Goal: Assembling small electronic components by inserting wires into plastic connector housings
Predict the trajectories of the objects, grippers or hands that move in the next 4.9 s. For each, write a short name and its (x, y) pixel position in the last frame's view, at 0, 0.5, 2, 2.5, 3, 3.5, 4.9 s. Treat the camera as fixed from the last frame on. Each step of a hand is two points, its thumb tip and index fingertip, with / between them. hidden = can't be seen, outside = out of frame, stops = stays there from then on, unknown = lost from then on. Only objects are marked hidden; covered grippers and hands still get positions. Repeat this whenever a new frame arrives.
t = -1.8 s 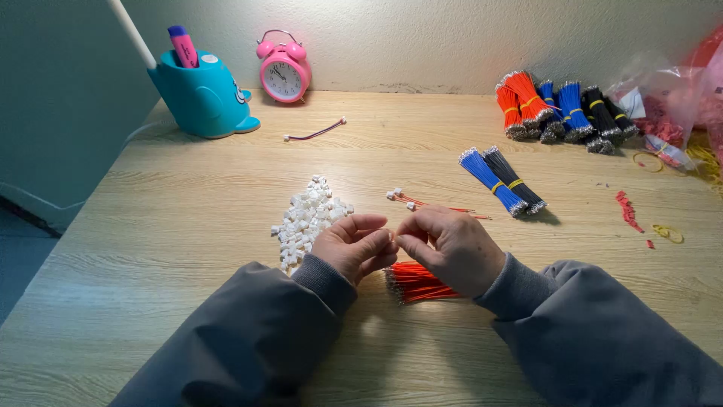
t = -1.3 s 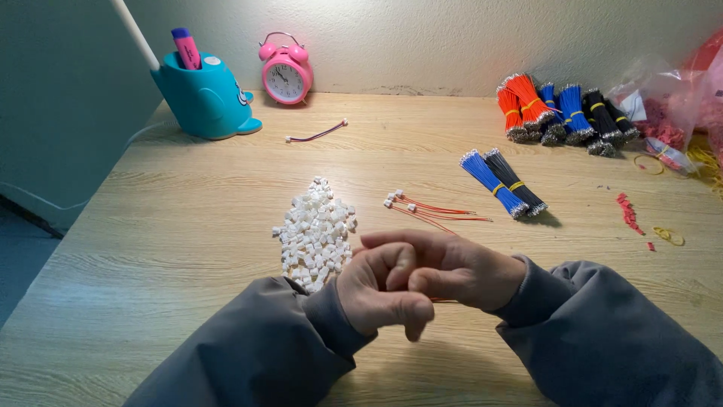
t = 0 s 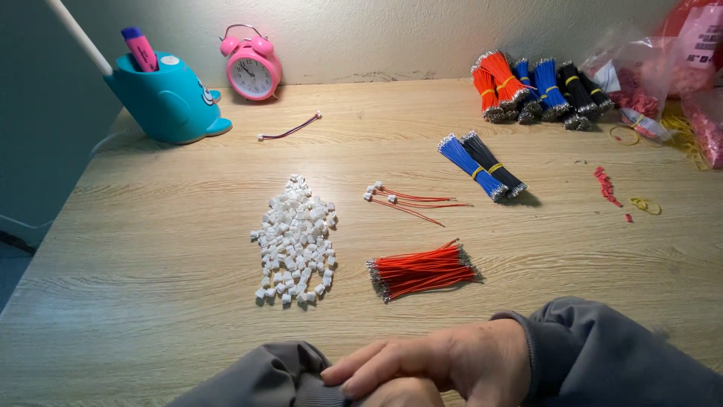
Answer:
small bunch of red wires: hidden hidden (411, 218) (395, 240) (391, 225) (392, 231) (390, 243)
right hand: outside/(355, 390) (412, 368)/(369, 312) (424, 229)/(415, 235) (406, 245)/(394, 246) (398, 232)/(392, 232) (395, 237)/(389, 241) (385, 251)/(382, 256)

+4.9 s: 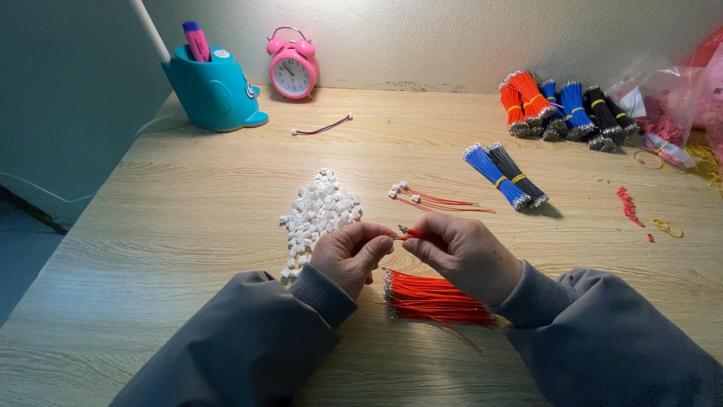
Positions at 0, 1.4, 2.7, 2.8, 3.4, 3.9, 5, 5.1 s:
small bunch of red wires: (416, 234) (422, 228) (415, 220) (420, 214) (429, 204) (438, 204) (416, 225) (417, 224)
white connector housing: hidden (387, 239) (395, 225) (398, 220) (390, 221) stops
left hand: (391, 239)/(392, 235) (381, 229)/(390, 232) (367, 219)/(363, 211) (355, 221)/(351, 207) (363, 239)/(355, 240) (418, 252)/(406, 248) (401, 234)/(399, 233) (399, 232)/(399, 232)
right hand: (410, 241)/(406, 245) (409, 241)/(407, 242) (412, 229)/(409, 229) (420, 221)/(417, 222) (424, 210)/(417, 210) (425, 210)/(419, 220) (414, 229)/(409, 238) (415, 227)/(411, 238)

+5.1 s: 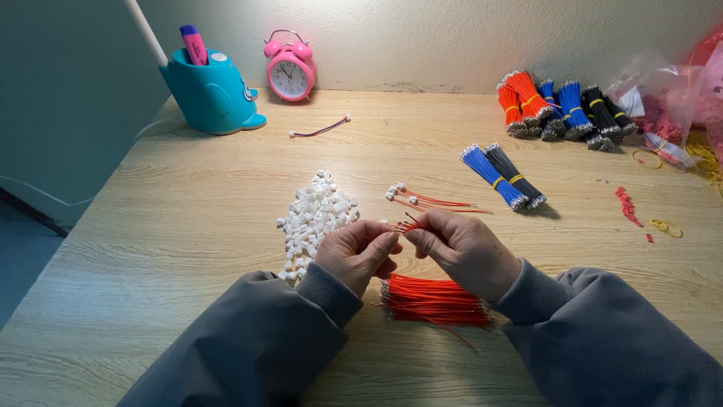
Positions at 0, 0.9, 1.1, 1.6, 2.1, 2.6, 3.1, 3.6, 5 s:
small bunch of red wires: (413, 226) (424, 225) (422, 226) (423, 231) (424, 230) (422, 232) (418, 235) (419, 233) (442, 196)
white connector housing: hidden (388, 236) (387, 238) (392, 239) (387, 238) (391, 237) (394, 234) hidden (405, 212)
left hand: (396, 234)/(396, 234) (382, 226)/(390, 228) (383, 226)/(389, 229) (387, 227)/(395, 226) (380, 222)/(386, 228) (386, 226)/(389, 227) (387, 228)/(384, 225) (389, 227)/(390, 225) (353, 234)/(355, 229)
right hand: (411, 229)/(408, 240) (409, 235)/(407, 237) (410, 235)/(408, 241) (410, 238)/(408, 246) (411, 238)/(409, 247) (410, 242)/(409, 250) (408, 240)/(411, 251) (409, 234)/(410, 245) (433, 198)/(424, 194)

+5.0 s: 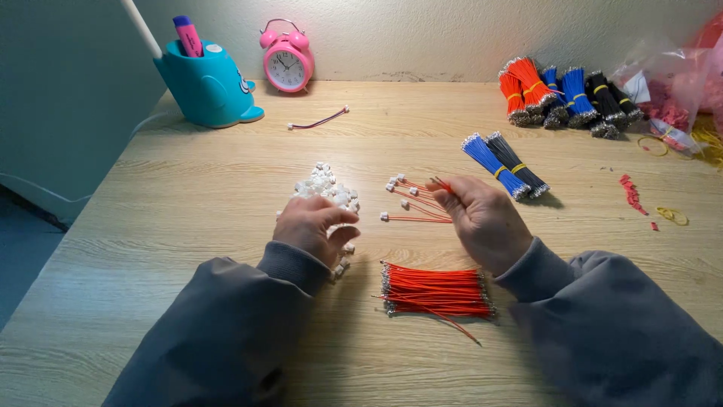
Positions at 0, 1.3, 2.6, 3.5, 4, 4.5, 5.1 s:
small bunch of red wires: (443, 185) (411, 221) (422, 217) (419, 224) (414, 220) (441, 187) (419, 224)
left hand: (353, 226)/(355, 221) (389, 231)/(387, 223) (382, 218)/(387, 221) (386, 222)/(388, 220) (388, 225)/(387, 218) (345, 273)/(340, 263) (354, 249)/(353, 246)
right hand: (434, 188)/(424, 185) (409, 223)/(407, 234) (408, 226)/(407, 228) (408, 228)/(408, 229) (403, 225)/(404, 231) (429, 185)/(422, 186) (406, 231)/(407, 242)

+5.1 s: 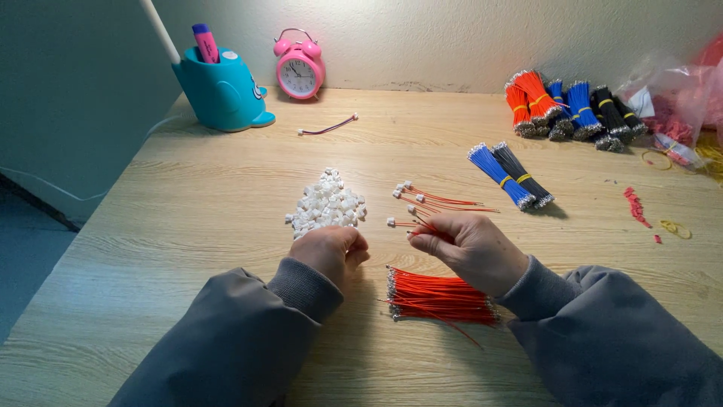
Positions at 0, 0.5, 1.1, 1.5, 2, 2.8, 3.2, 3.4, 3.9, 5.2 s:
small bunch of red wires: (427, 230) (419, 237) (423, 230) (423, 232) (418, 238) (419, 226) (455, 189) (447, 184) (418, 232) (417, 233)
white connector housing: hidden hidden (390, 236) (388, 239) (394, 242) (398, 229) (405, 215) stops
left hand: (362, 253)/(361, 249) (401, 245)/(400, 241) (384, 230)/(390, 229) (383, 224)/(393, 236) (391, 226)/(396, 243) (378, 226)/(370, 213) (352, 281)/(344, 272) (349, 278)/(343, 277) (391, 252)/(386, 243) (382, 231)/(385, 232)
right hand: (414, 236)/(415, 247) (403, 246)/(409, 257) (413, 237)/(408, 243) (415, 235)/(410, 245) (411, 242)/(414, 253) (413, 229)/(411, 237) (445, 190)/(438, 194) (443, 201)/(438, 211) (411, 239)/(411, 250) (410, 242)/(405, 251)

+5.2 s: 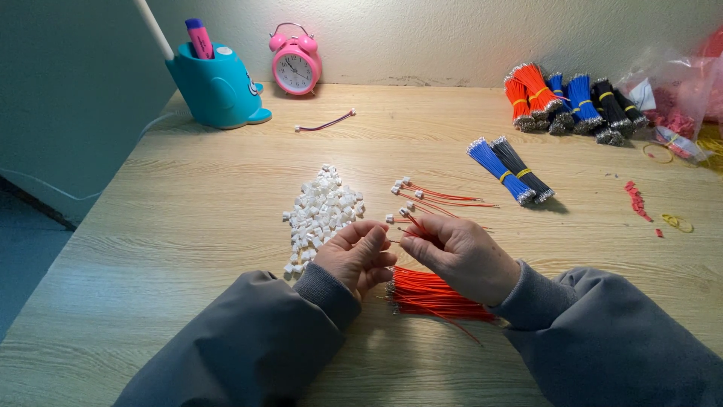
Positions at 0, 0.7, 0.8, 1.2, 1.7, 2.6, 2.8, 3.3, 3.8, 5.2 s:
small bunch of red wires: (416, 231) (419, 233) (420, 233) (418, 234) (414, 239) (409, 238) (408, 240) (447, 193) (451, 192) (428, 219)
white connector housing: (385, 240) (389, 239) (390, 238) (391, 240) hidden hidden hidden (417, 216) (417, 216) hidden
left hand: (381, 229)/(384, 229) (382, 227)/(392, 229) (381, 227)/(391, 228) (381, 229)/(389, 233) (392, 237)/(392, 238) (390, 232)/(389, 233) (390, 232)/(390, 231) (347, 290)/(350, 277) (385, 254)/(374, 252) (380, 226)/(388, 230)
right hand: (408, 239)/(404, 249) (411, 237)/(409, 252) (412, 237)/(410, 252) (411, 237)/(411, 252) (406, 243)/(410, 257) (401, 239)/(402, 252) (394, 240)/(395, 252) (436, 192)/(428, 192) (434, 201)/(422, 201) (409, 230)/(406, 236)

